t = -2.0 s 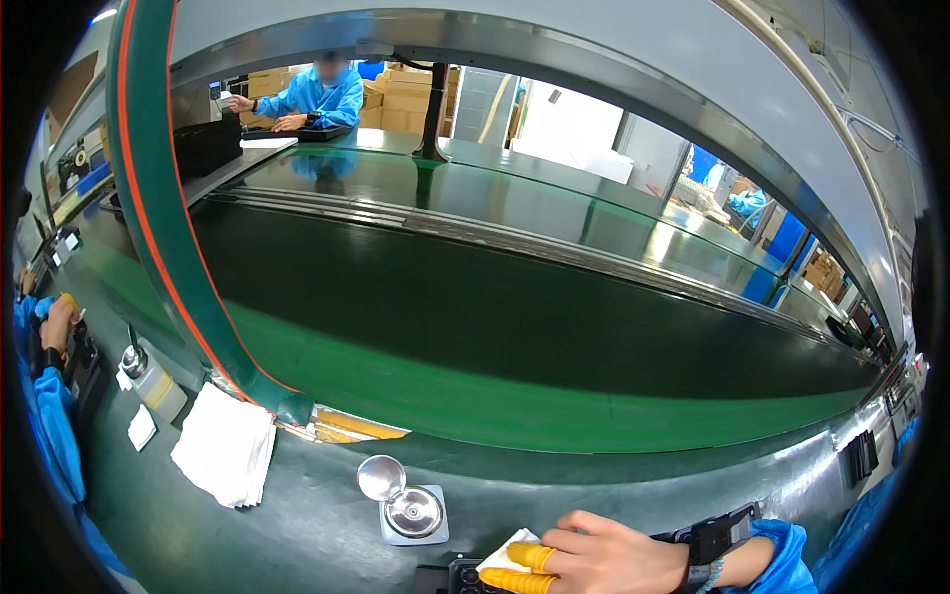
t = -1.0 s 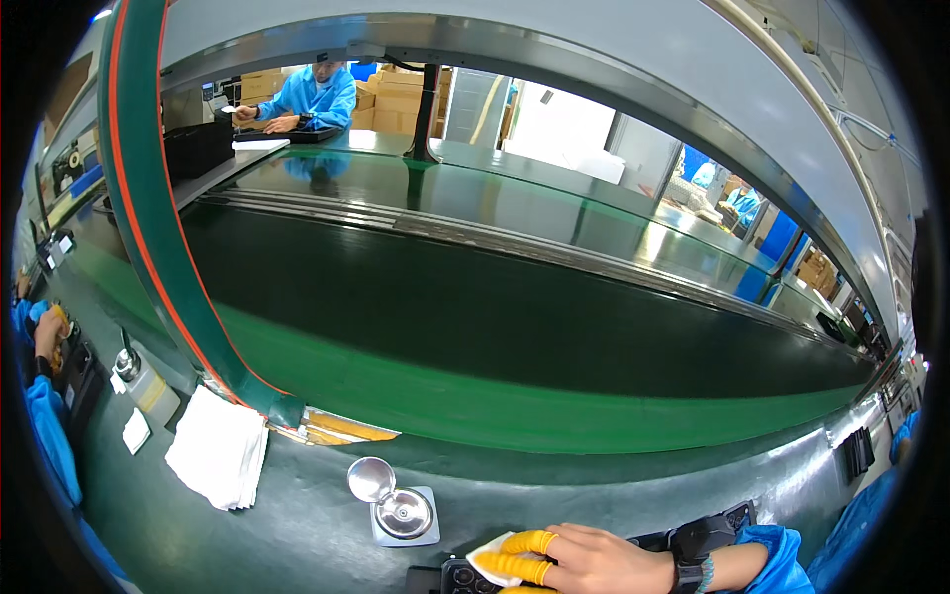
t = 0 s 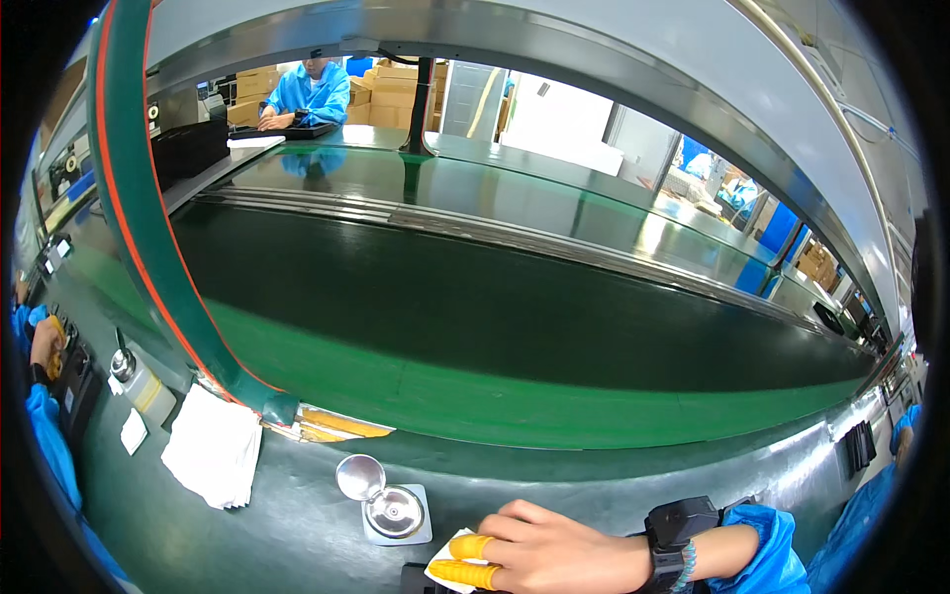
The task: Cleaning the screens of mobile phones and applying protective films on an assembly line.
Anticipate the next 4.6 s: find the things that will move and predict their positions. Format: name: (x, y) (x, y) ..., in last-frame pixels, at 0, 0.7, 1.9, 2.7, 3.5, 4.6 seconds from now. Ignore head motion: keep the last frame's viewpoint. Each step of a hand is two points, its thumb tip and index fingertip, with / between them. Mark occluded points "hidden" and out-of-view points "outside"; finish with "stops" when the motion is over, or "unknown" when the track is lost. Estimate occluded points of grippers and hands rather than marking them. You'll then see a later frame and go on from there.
folded white cleaning wipe: (451, 561) (495, 565) (524, 581) (522, 572) outside outside
right hand: (510, 582)/(485, 573) (536, 580)/(495, 563) outside outside/(535, 590) outside outside

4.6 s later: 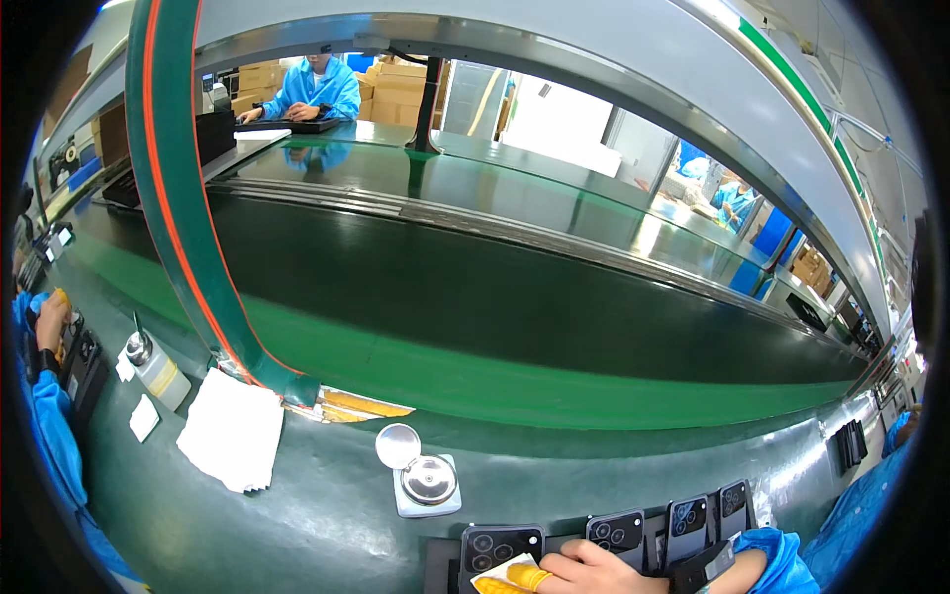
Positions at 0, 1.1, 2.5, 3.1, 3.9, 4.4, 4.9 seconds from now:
folded white cleaning wipe: (502, 575) (558, 577) (558, 511) (459, 536) outside (635, 512) (605, 519)
right hand: outside/(509, 586) outside/(561, 573) (581, 542)/(549, 516) (474, 575)/(459, 546) outside (647, 528)/(646, 510) (620, 546)/(617, 536)

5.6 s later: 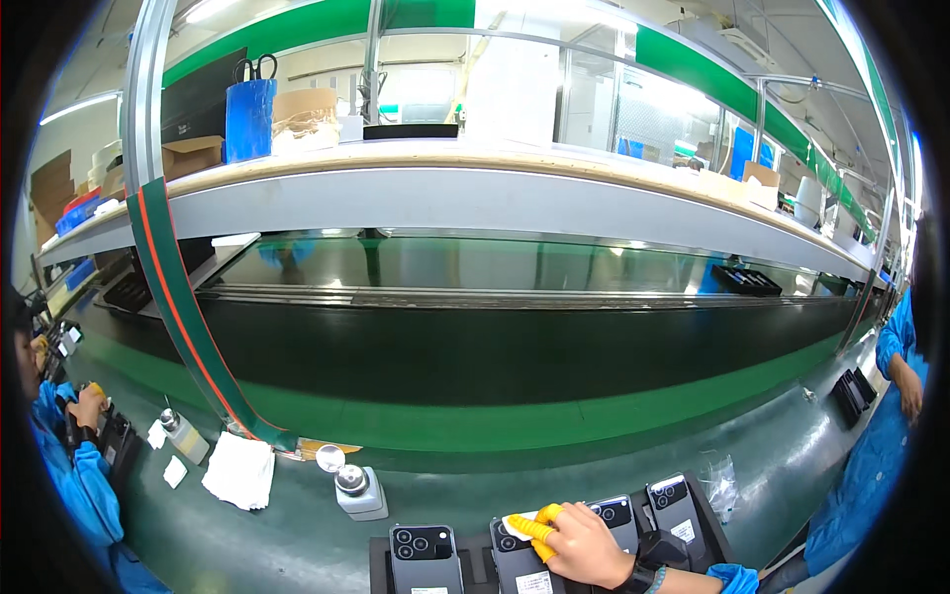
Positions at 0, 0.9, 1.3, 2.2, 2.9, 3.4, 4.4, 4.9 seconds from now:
folded white cleaning wipe: (520, 526) (527, 534) (511, 545) (509, 556) (515, 530) (513, 530) (518, 509) (364, 471)
left hand: outside outside outside outside outside/(599, 593) outside/(601, 593) stops
right hand: (533, 548)/(525, 533) (543, 563)/(540, 545) (533, 565)/(520, 544) (526, 581)/(513, 552) (540, 556)/(514, 530) (535, 557)/(508, 534) (541, 518)/(522, 508) (395, 486)/(376, 470)

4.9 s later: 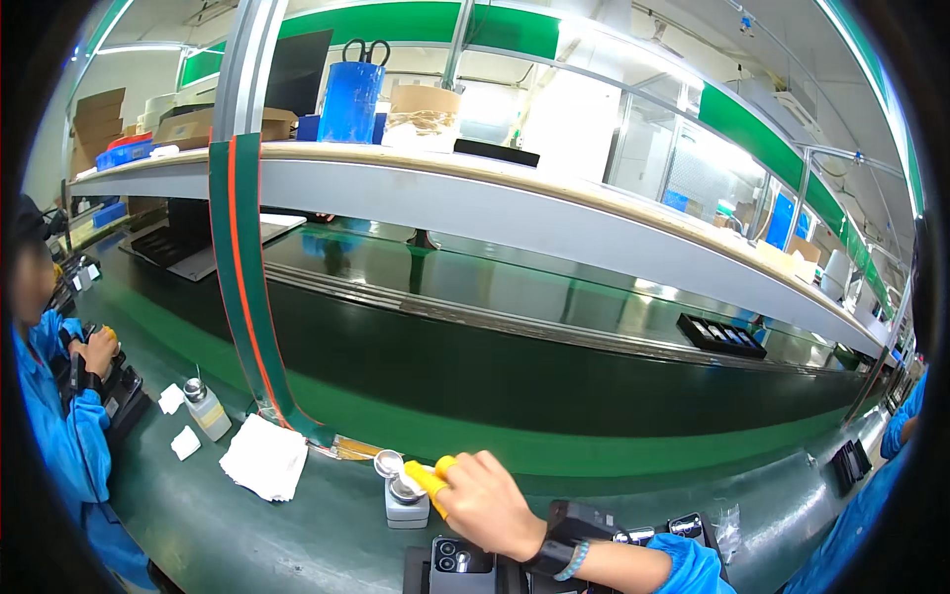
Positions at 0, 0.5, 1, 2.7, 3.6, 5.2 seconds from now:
folded white cleaning wipe: (413, 478) (413, 486) (412, 487) (548, 561) (547, 575) (552, 530)
right hand: (443, 496)/(426, 479) (446, 504)/(440, 498) (448, 503)/(435, 494) (568, 590)/(546, 558) outside/(549, 576) (579, 543)/(542, 538)

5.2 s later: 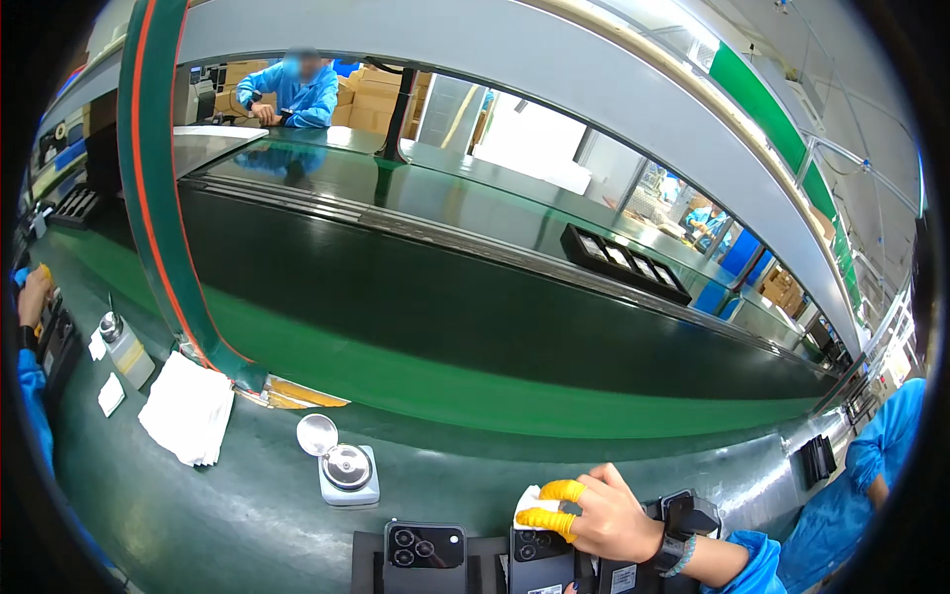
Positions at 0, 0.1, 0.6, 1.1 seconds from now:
folded white cleaning wipe: (534, 508) (529, 514) (555, 493) (561, 522)
right hand: (564, 524)/(523, 519) (562, 525)/(518, 525) (568, 514)/(543, 502) (584, 534)/(555, 521)

